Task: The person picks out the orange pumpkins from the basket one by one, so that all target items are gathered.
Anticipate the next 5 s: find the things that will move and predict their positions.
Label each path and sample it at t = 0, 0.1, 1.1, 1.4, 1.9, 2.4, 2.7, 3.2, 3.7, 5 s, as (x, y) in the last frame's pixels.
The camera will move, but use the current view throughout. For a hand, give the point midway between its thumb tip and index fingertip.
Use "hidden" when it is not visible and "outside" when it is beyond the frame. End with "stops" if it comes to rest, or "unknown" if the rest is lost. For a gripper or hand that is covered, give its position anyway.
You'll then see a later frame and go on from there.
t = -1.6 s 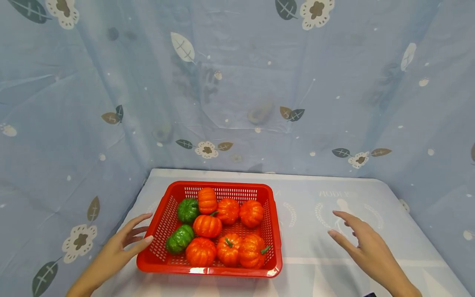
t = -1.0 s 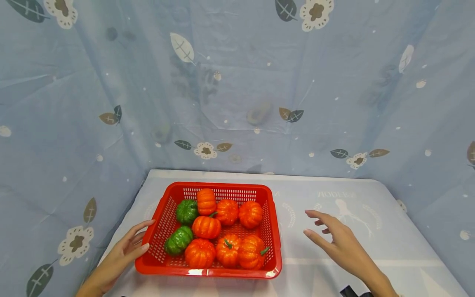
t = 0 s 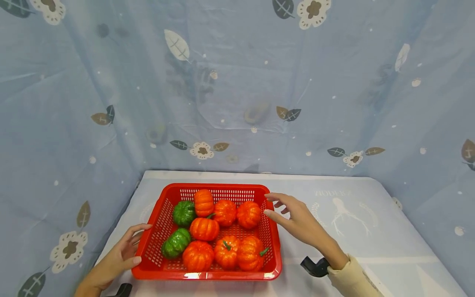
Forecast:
small orange pumpkin: (204, 203) (204, 203) (204, 203) (204, 203) (203, 203) (205, 204) (205, 203) (207, 200) (217, 197) (265, 191)
right hand: (263, 206) (259, 204) (212, 196) (201, 198) (192, 203) (197, 204) (199, 205) (201, 201) (211, 196) (261, 191)

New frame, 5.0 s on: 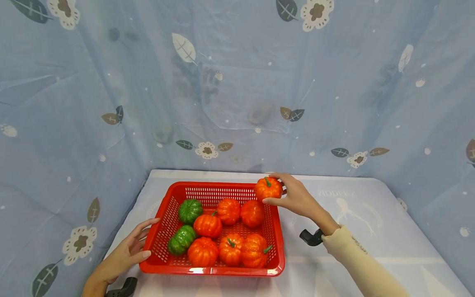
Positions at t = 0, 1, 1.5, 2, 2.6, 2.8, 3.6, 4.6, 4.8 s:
small orange pumpkin: (269, 190) (297, 189) (301, 192) (301, 193) stops
right hand: (265, 189) (293, 188) (298, 191) (300, 192) (301, 183) (296, 177) (252, 183) (209, 214) (208, 218)

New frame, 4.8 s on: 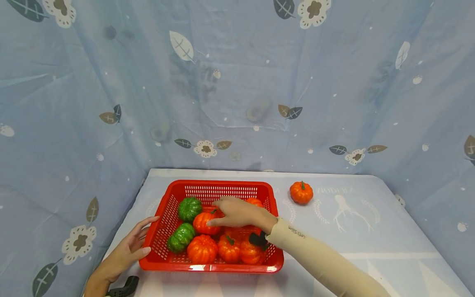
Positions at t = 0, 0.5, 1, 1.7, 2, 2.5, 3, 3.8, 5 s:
small orange pumpkin: (207, 224) (206, 223) (203, 223) (201, 225) (198, 227) (197, 226) (199, 220) (233, 200) (284, 192)
right hand: (207, 216) (201, 223) (201, 217) (198, 223) (195, 224) (192, 225) (192, 218) (226, 199) (281, 192)

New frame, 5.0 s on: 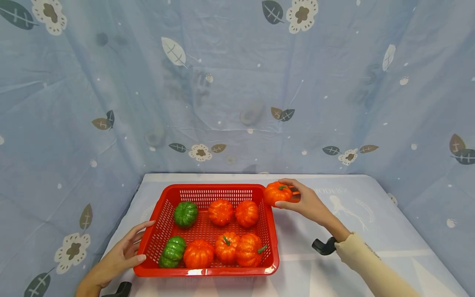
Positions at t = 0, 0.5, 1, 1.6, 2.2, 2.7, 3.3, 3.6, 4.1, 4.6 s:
small orange pumpkin: (278, 194) (298, 193) (315, 195) (324, 196) (321, 195) stops
right hand: (276, 193) (296, 191) (313, 193) (322, 192) (319, 192) (320, 188) (307, 180) (292, 179) (266, 181) (241, 189)

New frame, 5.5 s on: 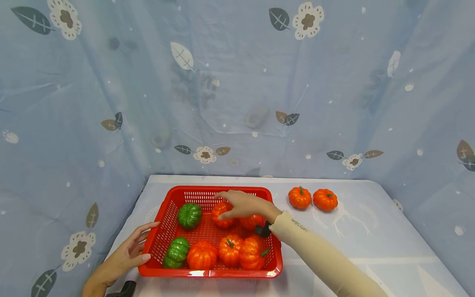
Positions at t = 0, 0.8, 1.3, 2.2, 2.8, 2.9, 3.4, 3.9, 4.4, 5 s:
small orange pumpkin: (223, 214) (225, 224) (222, 224) (225, 209) (236, 202) (240, 201) (259, 196) (281, 193) (300, 196) (333, 201)
right hand: (214, 209) (217, 221) (215, 223) (218, 208) (231, 201) (234, 200) (254, 196) (278, 192) (299, 194) (335, 197)

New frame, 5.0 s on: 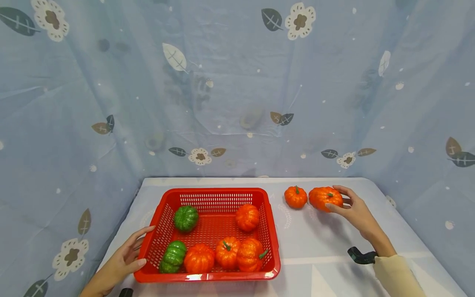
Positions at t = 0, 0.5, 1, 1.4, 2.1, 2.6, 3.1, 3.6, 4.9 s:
small orange pumpkin: (329, 200) (345, 199) stops
right hand: (330, 196) (348, 196) (352, 195) (350, 196) (353, 186) (328, 182) (298, 186) (270, 198) (236, 251)

